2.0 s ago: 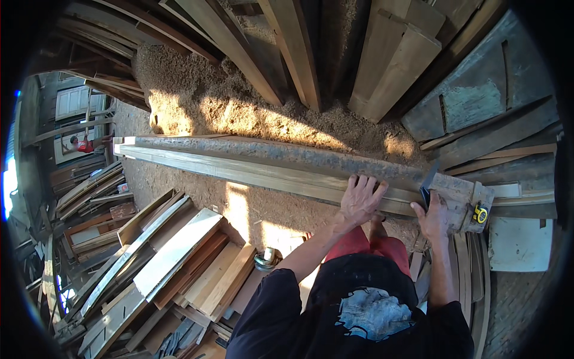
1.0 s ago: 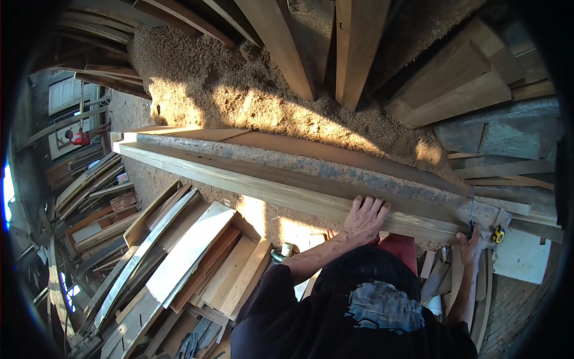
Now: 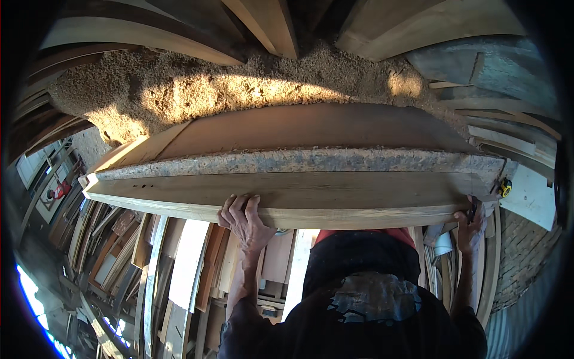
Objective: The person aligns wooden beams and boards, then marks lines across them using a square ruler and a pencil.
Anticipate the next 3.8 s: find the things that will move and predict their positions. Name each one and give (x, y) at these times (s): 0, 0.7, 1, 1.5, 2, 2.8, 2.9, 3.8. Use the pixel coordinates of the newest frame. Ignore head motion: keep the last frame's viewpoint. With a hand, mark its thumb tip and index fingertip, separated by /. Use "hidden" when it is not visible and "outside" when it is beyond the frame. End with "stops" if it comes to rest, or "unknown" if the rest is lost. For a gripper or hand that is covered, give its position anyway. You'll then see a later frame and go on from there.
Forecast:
steel try square with black handle: (472, 193) (469, 210) (468, 212) (466, 214) (462, 190) (472, 186) (471, 184) (379, 172)
left hand: (268, 212)/(257, 197) (274, 221)/(246, 208) (277, 220)/(245, 204) (275, 225)/(239, 205) (270, 219)/(239, 203) (263, 203)/(258, 188) (264, 203)/(259, 187) (217, 197)/(199, 175)
right hand: (458, 214)/(469, 198) (451, 221)/(467, 205) (447, 225)/(466, 210) (443, 231)/(466, 219) (442, 225)/(464, 215) (459, 198)/(471, 186) (459, 196)/(471, 183) (375, 191)/(392, 188)

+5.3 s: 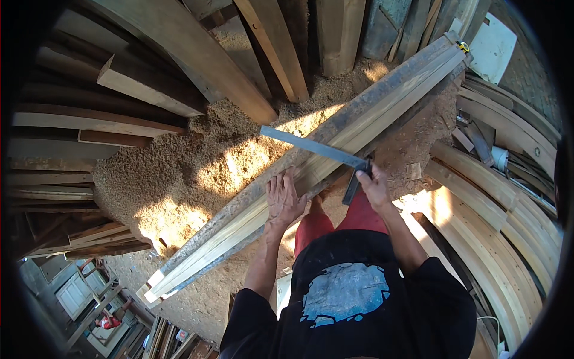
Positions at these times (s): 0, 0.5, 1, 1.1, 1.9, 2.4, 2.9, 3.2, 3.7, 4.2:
steel try square with black handle: (327, 152) (291, 163) (298, 155) stops
black pencil: hidden (324, 194) (331, 191) (330, 191) (331, 191) (340, 189) (337, 178) (332, 176) (333, 177) (333, 191)
left hand: (303, 195)/(289, 166) (308, 213)/(301, 180) (308, 206)/(316, 184) (309, 206)/(316, 184) (310, 204)/(316, 184) (312, 204)/(316, 184) (311, 205)/(317, 184) stops
right hand: (360, 169)/(360, 170) (311, 198)/(313, 196) (315, 193)/(317, 189) (315, 192)/(317, 189) (316, 190)/(318, 187) (325, 189)/(326, 187) (332, 179)/(331, 169) (327, 177)/(324, 170) (327, 177)/(323, 170) (326, 192)/(329, 191)

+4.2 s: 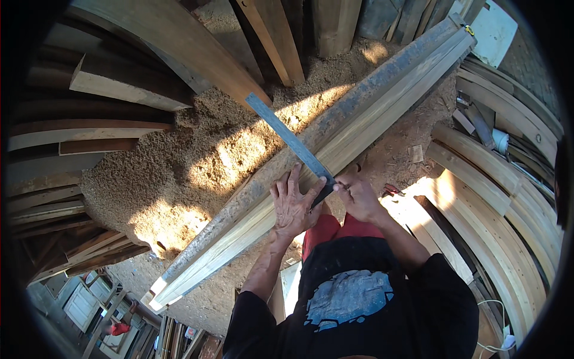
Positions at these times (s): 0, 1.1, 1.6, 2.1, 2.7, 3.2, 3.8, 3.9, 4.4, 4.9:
steel try square with black handle: (298, 147) (295, 149) (295, 148) (295, 148) (296, 148) (296, 148) (301, 158) (289, 164) (292, 197) (299, 207)
black pencil: (343, 186) (341, 183) (341, 183) (346, 183) (341, 178) (342, 179) (365, 173) (372, 167) (390, 164) (315, 192)
left hand: (318, 204)/(325, 181) (318, 205)/(323, 182) (317, 204)/(323, 181) (319, 204)/(324, 181) (317, 204)/(324, 181) (317, 203)/(324, 180) (300, 206)/(306, 188) (282, 197)/(281, 185) (258, 178)/(257, 169) (283, 219)/(281, 192)
right hand: (337, 187)/(339, 186) (329, 182)/(331, 190) (329, 182)/(328, 189) (339, 182)/(338, 185) (333, 179)/(328, 166) (336, 180)/(331, 171) (358, 174)/(355, 164) (364, 167)/(363, 157) (376, 168)/(373, 169) (318, 202)/(321, 194)

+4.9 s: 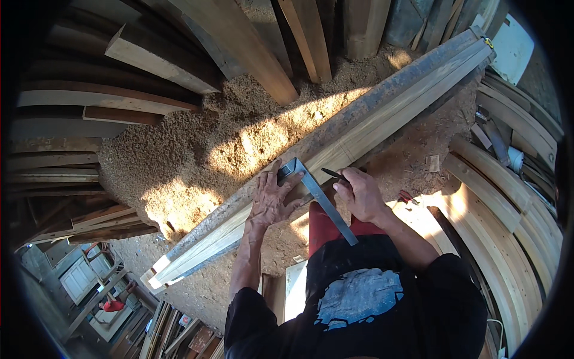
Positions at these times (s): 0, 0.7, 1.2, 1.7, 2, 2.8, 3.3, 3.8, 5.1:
black pencil: (336, 176) (318, 192) (317, 190) (317, 189) (317, 188) (328, 185) (325, 185) (326, 183) (313, 193)
right hand: (338, 186)/(342, 179) (318, 200)/(323, 185) (319, 198)/(323, 184) (320, 198)/(323, 183) (320, 198)/(324, 183) (319, 184)/(318, 174) (319, 186)/(317, 175) (320, 186)/(318, 174) (315, 201)/(321, 188)

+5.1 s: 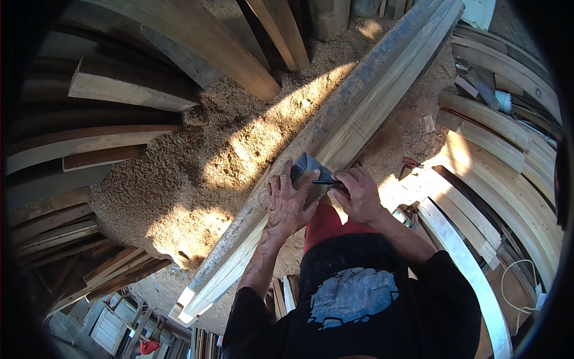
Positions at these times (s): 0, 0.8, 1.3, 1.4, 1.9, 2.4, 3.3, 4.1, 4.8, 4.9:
steel try square with black handle: (327, 175) (327, 175) (334, 183) (333, 182) (331, 179) (333, 183) (309, 186) (293, 157) (296, 153) (296, 152)
black pencil: (330, 183) (330, 181) (358, 174) (347, 170) (343, 173) (351, 180) (343, 233) (338, 186) (343, 180) (343, 180)
left hand: (314, 203)/(319, 173) (314, 204)/(318, 174) (313, 205)/(319, 174) (314, 205)/(318, 174) (315, 204)/(318, 173) (313, 204)/(319, 173) (285, 192)/(269, 172) (328, 213)/(310, 177) (328, 203)/(331, 178) (328, 204)/(332, 177)
right hand: (334, 192)/(337, 176) (336, 190)/(336, 174) (348, 173)/(346, 166) (341, 173)/(338, 163) (337, 176)/(331, 167) (343, 183)/(337, 172) (335, 233)/(329, 226) (331, 195)/(327, 190) (330, 189)/(330, 188) (330, 189)/(331, 188)

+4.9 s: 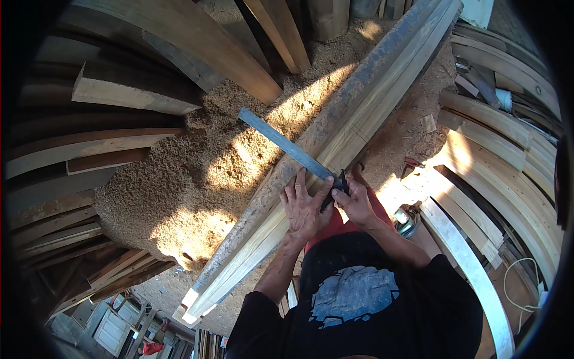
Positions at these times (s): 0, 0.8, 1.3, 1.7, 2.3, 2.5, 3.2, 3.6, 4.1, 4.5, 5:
steel try square with black handle: (298, 154) (299, 154) (298, 154) (298, 153) (300, 151) (299, 151) (300, 150) (301, 151) (369, 113) (357, 105) (272, 140)
black pencil: (344, 181) (346, 176) (344, 173) (360, 187) (365, 175) (362, 174) (361, 178) (349, 187) (396, 157) (394, 145) (338, 143)
left hand: (330, 205)/(334, 178) (329, 204)/(334, 178) (330, 203)/(333, 179) (330, 204)/(334, 179) (333, 202)/(334, 177) (334, 202)/(335, 177) (333, 200)/(335, 176) (332, 201)/(334, 176) (330, 188)/(325, 165) (335, 183)/(320, 158) (315, 180)/(302, 160)
right hand: (332, 190)/(333, 189) (337, 184)/(336, 183) (341, 175)/(339, 165) (353, 189)/(351, 182) (360, 176)/(356, 168) (358, 176)/(354, 169) (353, 182)/(348, 173) (344, 188)/(346, 184) (388, 147)/(384, 153) (384, 132)/(383, 140) (328, 156)/(327, 156)

